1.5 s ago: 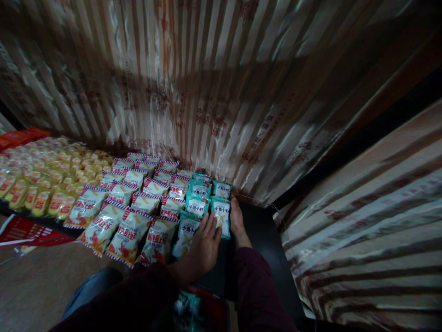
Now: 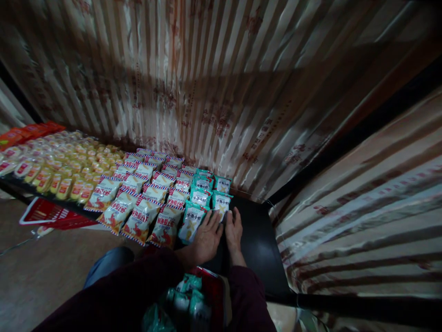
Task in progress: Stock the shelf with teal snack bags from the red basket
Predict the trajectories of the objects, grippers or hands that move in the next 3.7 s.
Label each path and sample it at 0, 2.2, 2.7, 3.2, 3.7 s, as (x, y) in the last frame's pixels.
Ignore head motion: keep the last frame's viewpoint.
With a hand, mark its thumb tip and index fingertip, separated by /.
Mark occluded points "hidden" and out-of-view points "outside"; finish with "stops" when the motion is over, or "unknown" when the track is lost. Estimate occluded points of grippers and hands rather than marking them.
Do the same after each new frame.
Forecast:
teal snack bag: (220, 206) (215, 213) stops
teal snack bag: hidden (159, 309) (160, 319) (167, 315) (169, 304)
left hand: (221, 242)/(224, 226) (155, 304)/(156, 301) (155, 316)/(161, 304) unknown
right hand: (230, 213)/(233, 208) (164, 314)/(165, 311) (166, 312)/(168, 312) (175, 309)/(178, 311) (180, 314)/(183, 307)

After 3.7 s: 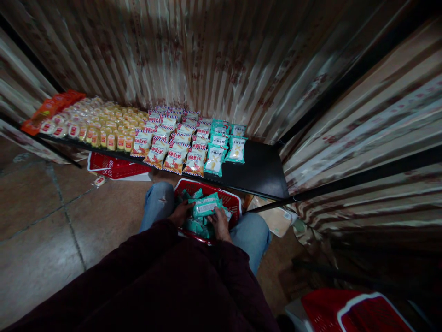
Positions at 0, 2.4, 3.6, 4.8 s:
teal snack bag: (207, 206) (200, 209) (206, 209) (227, 195)
left hand: (197, 203)/(197, 202) (199, 194)/(199, 195) (202, 197)/(201, 202) (228, 190)/(224, 186)
right hand: (215, 208)/(216, 208) (196, 227)/(196, 213) (207, 218)/(214, 209) (233, 203)/(234, 198)

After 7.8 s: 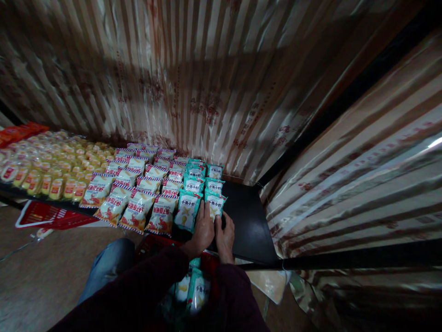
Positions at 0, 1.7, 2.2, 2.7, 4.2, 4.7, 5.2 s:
teal snack bag: (215, 208) (215, 206) (214, 205) (214, 206) (207, 214) stops
left hand: (212, 218)/(208, 201) (213, 217)/(212, 202) (217, 218)/(216, 203) (217, 219)/(217, 203) unknown
right hand: (219, 217)/(221, 212) (230, 186)/(223, 181) unknown

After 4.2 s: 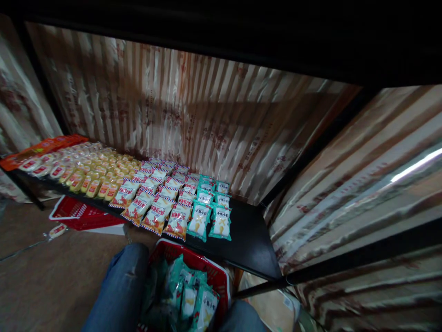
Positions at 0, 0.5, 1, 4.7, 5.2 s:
teal snack bag: hidden (185, 278) (181, 284) (188, 289) (192, 289)

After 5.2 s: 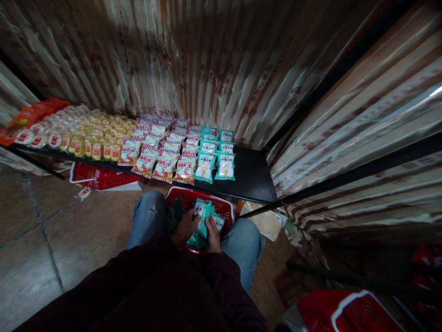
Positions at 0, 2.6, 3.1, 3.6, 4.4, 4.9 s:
teal snack bag: (203, 216) (199, 215) (201, 213) (210, 210) (223, 197) (228, 182)
left hand: (199, 217)/(199, 212) (196, 220)/(194, 216) (199, 218)/(195, 210) (206, 218)/(202, 206) (220, 196)/(215, 191) (225, 185)/(221, 178)
right hand: (207, 219)/(207, 213) (197, 223)/(202, 215) (202, 222)/(206, 214) (211, 217)/(211, 211) (226, 202)/(227, 195) (231, 187)/(232, 181)

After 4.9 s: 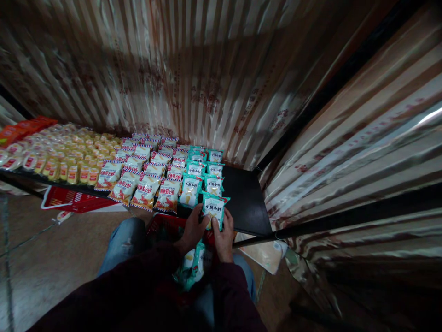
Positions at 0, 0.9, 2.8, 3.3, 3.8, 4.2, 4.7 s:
teal snack bag: (213, 211) (216, 201) (215, 198) (216, 200) (216, 197) stops
left hand: (209, 215)/(205, 205) (211, 209)/(205, 194) (210, 204)/(207, 189) (212, 205)/(210, 190) (213, 210)/(213, 195) (213, 208)/(213, 193) (213, 212)/(215, 198)
right hand: (215, 218)/(218, 209) (218, 203)/(224, 196) (227, 190)/(222, 183) (226, 195)/(224, 188) (217, 200)/(219, 191) (217, 198)/(220, 191) (217, 203)/(226, 194)

